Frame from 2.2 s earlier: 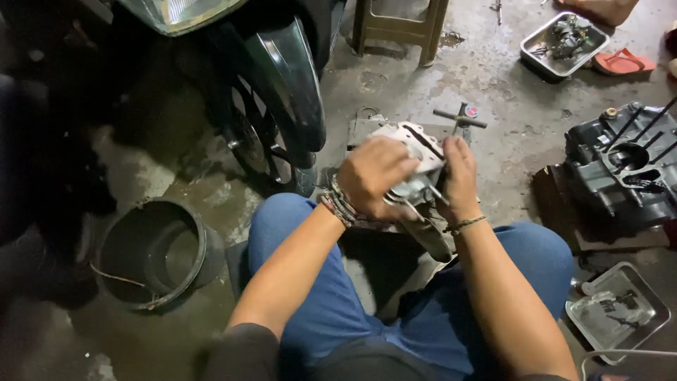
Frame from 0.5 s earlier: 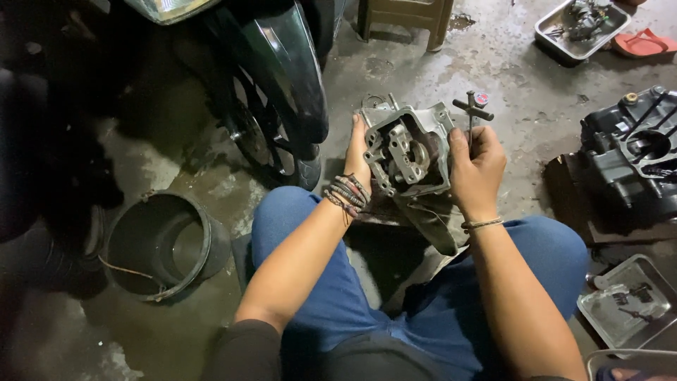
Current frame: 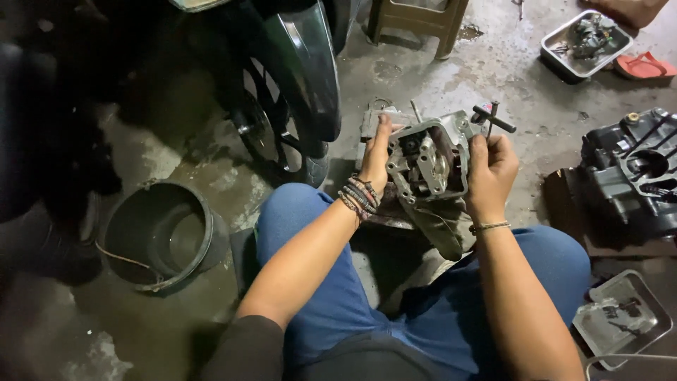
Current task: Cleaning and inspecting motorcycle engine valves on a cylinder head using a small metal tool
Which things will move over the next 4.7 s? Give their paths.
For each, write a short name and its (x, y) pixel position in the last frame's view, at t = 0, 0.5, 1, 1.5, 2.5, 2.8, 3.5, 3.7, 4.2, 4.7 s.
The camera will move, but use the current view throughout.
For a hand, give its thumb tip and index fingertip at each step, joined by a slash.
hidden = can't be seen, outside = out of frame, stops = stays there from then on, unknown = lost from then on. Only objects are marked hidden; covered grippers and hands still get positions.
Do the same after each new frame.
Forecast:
metal cylinder head: (428, 159) (420, 158) (402, 147) (408, 156) (403, 153) (402, 154) (406, 153) (403, 153) (393, 138) (393, 142)
T-handle metal tool: (490, 130) (510, 136) (544, 245) (421, 227) (411, 235) (412, 236) (418, 236) (424, 232) (495, 216) (479, 225)
left hand: (383, 117)/(403, 125) (382, 124)/(389, 121) (354, 130)/(366, 125) (360, 125)/(367, 126) (354, 127)/(362, 123) (353, 128)/(359, 123) (358, 127)/(357, 122) (355, 127)/(356, 120) (340, 123)/(364, 119) (327, 120)/(365, 116)
right hand: (478, 137)/(476, 152) (498, 127)/(493, 150) (531, 232)/(518, 218) (409, 221)/(405, 209) (389, 222)/(398, 211) (390, 220)/(396, 211) (397, 219)/(402, 213) (405, 215)/(406, 208) (512, 200)/(468, 205) (471, 209)/(444, 211)

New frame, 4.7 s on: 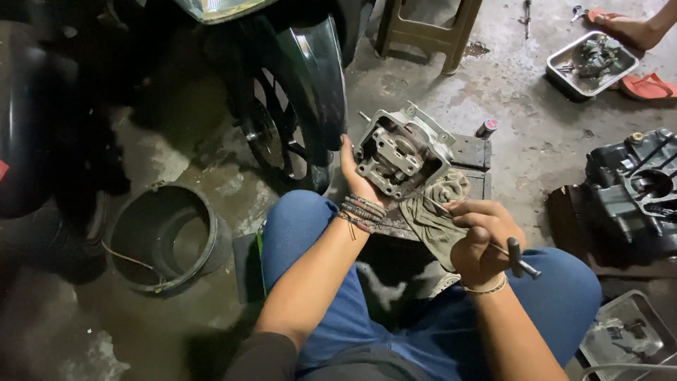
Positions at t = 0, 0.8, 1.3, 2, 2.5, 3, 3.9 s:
T-handle metal tool: (487, 239) (459, 232) (459, 234) (459, 226) (466, 221) (471, 226) (467, 212)
left hand: (338, 130)/(375, 128) (331, 136)/(369, 132) (333, 134)/(365, 131) (334, 135)/(366, 133) (342, 138)/(362, 136) (338, 140)/(352, 139) (384, 128)/(370, 142)
right hand: (480, 223)/(452, 224) (448, 219)/(433, 220) (447, 221)/(436, 220) (442, 208)/(430, 214) (449, 198)/(442, 212) (461, 207)/(446, 218) (457, 193)/(445, 207)

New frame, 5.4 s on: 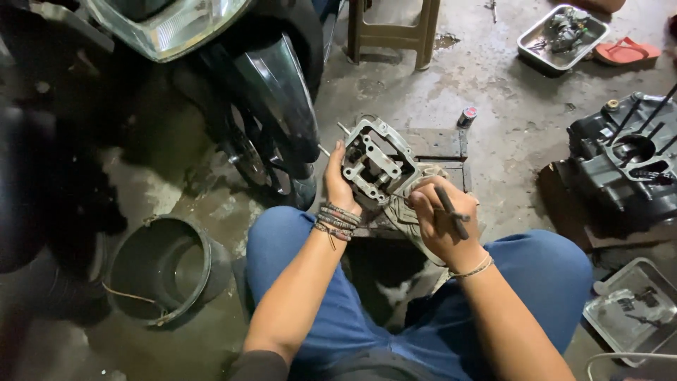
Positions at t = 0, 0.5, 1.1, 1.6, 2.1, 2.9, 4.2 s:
metal cylinder head: (378, 162) (376, 162) (376, 163) (378, 162) (374, 164) (377, 164) (399, 186)
T-handle metal tool: (436, 207) (429, 220) (435, 226) (432, 221) (428, 223) (430, 215) (446, 218)
left hand: (339, 148)/(338, 138) (339, 146)/(339, 138) (338, 148)/(336, 139) (346, 147)/(345, 147) (347, 143)/(345, 147) (348, 143)/(346, 148) (368, 149)/(375, 156)
right hand: (413, 189)/(412, 206) (400, 200)/(392, 199) (405, 199)/(395, 195) (408, 199)/(397, 197) (402, 201)/(394, 191) (402, 200)/(394, 196) (420, 196)/(411, 188)

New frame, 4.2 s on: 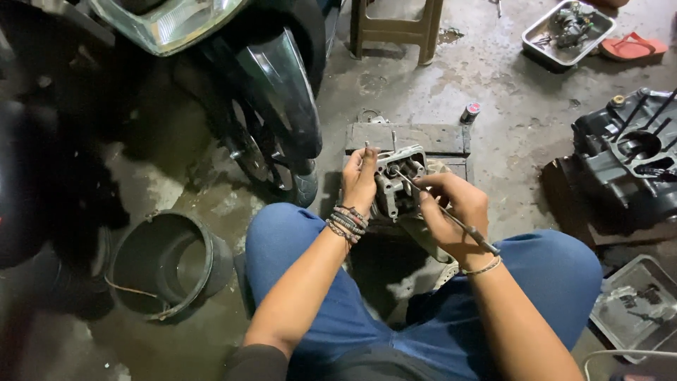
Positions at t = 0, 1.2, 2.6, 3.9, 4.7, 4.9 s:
T-handle metal tool: (449, 215) (458, 208) (465, 205) (461, 209) (459, 210) (463, 203)
left hand: (370, 145)/(378, 151) (393, 154)/(392, 162) stops
right hand: (423, 192)/(414, 184) (432, 185)/(422, 181) (437, 183)/(426, 179) (435, 184)/(423, 179) (431, 187)/(420, 183) (440, 182)/(427, 178)

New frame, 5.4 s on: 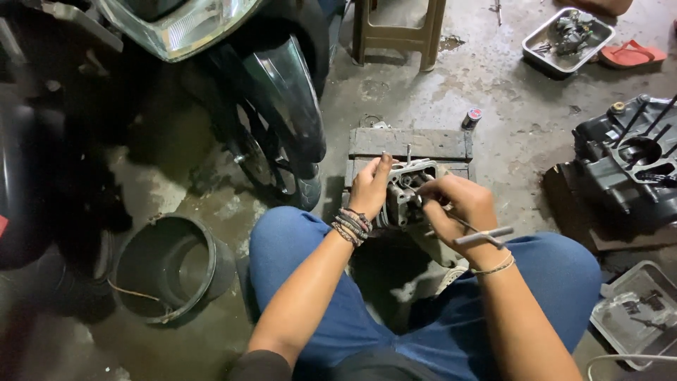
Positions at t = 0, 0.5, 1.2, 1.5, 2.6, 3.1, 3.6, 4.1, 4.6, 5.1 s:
T-handle metal tool: (462, 221) (462, 217) (452, 216) (462, 206) (469, 231) (446, 224) (443, 230) (436, 232) (436, 227) (443, 228)
left hand: (386, 154)/(396, 164) (389, 158)/(399, 165) (381, 154)/(399, 162) (389, 155)/(401, 162) (396, 156)/(400, 158) (386, 151)/(388, 157) stops
right hand: (432, 196)/(419, 194) (434, 196)/(420, 195) (425, 190)/(413, 183) (428, 181)/(417, 169) (430, 201)/(418, 192) (416, 199)/(407, 188) (415, 206)/(404, 200) (404, 209)/(394, 203) (411, 211)/(398, 201) (419, 207)/(405, 201)

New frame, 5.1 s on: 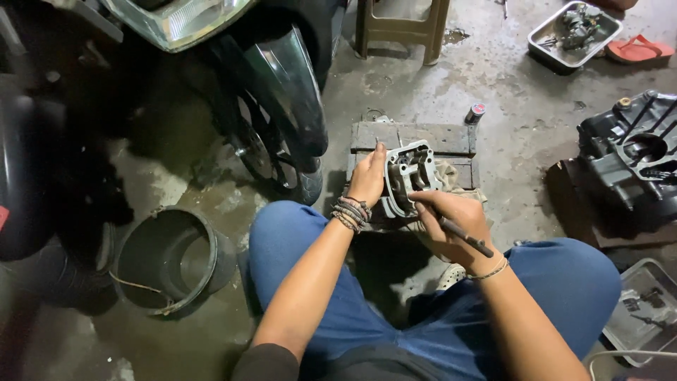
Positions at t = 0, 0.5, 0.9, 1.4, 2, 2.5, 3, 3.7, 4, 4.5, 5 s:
T-handle metal tool: (446, 224) (449, 225) (454, 222) (461, 222) (467, 229) (478, 231) (487, 211) (486, 207) (483, 210) (495, 214) (482, 214)
right hand: (423, 203)/(408, 197) (416, 202)/(406, 197) (417, 201)/(408, 194) (428, 195)/(413, 190) (446, 201)/(437, 194) (443, 202)/(431, 195) (458, 187)/(447, 182) (456, 183)/(448, 180) (451, 187)/(442, 185) (471, 184)/(459, 179) (456, 190)/(443, 184)

